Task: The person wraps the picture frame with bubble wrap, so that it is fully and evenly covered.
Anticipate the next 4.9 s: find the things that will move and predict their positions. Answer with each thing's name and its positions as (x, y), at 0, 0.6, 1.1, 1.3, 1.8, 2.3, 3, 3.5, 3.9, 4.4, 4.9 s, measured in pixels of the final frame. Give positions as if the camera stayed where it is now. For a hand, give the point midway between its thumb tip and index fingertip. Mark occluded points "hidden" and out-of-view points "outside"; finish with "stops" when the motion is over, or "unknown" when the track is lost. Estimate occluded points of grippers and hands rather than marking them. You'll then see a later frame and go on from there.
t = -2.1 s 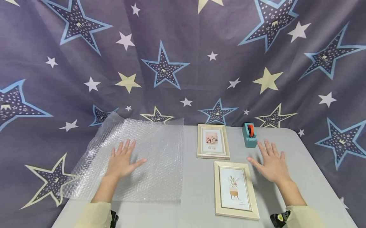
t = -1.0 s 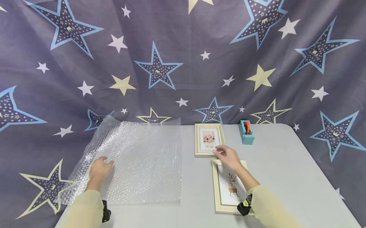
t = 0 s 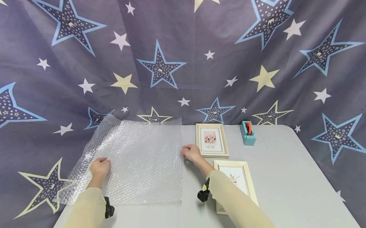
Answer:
clear bubble wrap sheet: (143, 160) (142, 159) (145, 159) (147, 158) (152, 154) (153, 155) (150, 158) stops
cream picture frame with potted plant print: (235, 185) (235, 185) (235, 185) (235, 185) (235, 185) (235, 185) (235, 185) (235, 185) (235, 185) (235, 187) (232, 178)
left hand: (104, 160) (104, 160) (104, 159) (104, 156) (111, 141) (115, 141) (128, 135) (175, 148) (208, 169) (210, 175) (209, 166)
right hand: (178, 148) (176, 150) (179, 152) (181, 153) (183, 159) (184, 160) (195, 152) (230, 155) (245, 168) (246, 178) (245, 171)

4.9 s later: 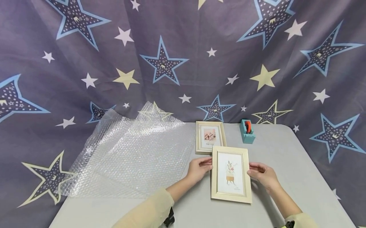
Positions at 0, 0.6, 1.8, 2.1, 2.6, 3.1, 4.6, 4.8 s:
cream picture frame with potted plant print: (231, 174) (230, 165) (209, 156) (193, 148) (167, 144) (155, 147) (157, 152) (157, 152)
left hand: (209, 162) (207, 154) (188, 151) (172, 145) (145, 142) (134, 147) (138, 153) (138, 153)
right hand: (244, 168) (243, 160) (224, 151) (208, 144) (181, 140) (167, 142) (168, 149) (168, 149)

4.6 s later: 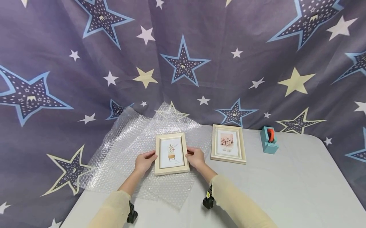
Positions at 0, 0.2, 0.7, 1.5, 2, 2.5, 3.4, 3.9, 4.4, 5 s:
clear bubble wrap sheet: (168, 155) (168, 155) (168, 155) (168, 155) (166, 156) (166, 153) (165, 150) stops
left hand: (153, 152) (153, 153) (153, 154) (154, 159) (155, 161) (155, 161) (156, 162) (157, 162) (157, 162) (151, 121)
right hand: (182, 151) (182, 151) (182, 151) (189, 173) (187, 181) (185, 170) (188, 163) (177, 158) (175, 163) (177, 162)

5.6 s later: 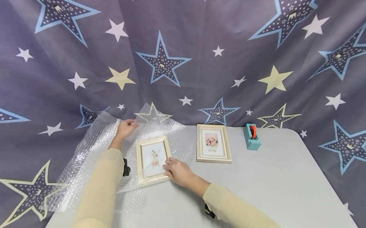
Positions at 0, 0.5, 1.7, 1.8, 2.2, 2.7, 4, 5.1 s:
clear bubble wrap sheet: (149, 155) (148, 157) (147, 162) stops
left hand: (134, 122) (145, 123) (148, 174) (149, 176) (152, 171) stops
right hand: (161, 169) (160, 169) (160, 171) (160, 171) (160, 171) (162, 169) (195, 143) (183, 146)

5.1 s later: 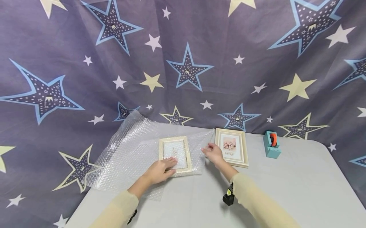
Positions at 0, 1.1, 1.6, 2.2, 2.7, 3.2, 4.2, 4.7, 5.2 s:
clear bubble wrap sheet: (169, 156) (167, 155) (162, 156) stops
right hand: (202, 146) (191, 145) (173, 154) (176, 162) (176, 163) (176, 162) (175, 161) (181, 157) (177, 162)

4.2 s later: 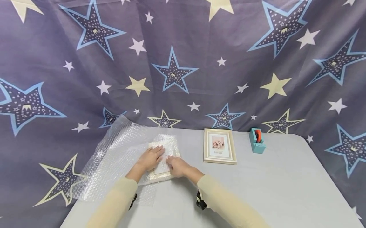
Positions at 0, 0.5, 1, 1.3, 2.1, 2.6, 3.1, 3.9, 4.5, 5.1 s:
clear bubble wrap sheet: (153, 160) (151, 160) (152, 160) (152, 159) (150, 160) (149, 161) (149, 160) (157, 159) (162, 159) (164, 159)
left hand: (160, 153) (160, 153) (160, 153) (158, 151) (106, 171) (105, 172) (106, 168) (133, 145) (162, 147) (169, 151)

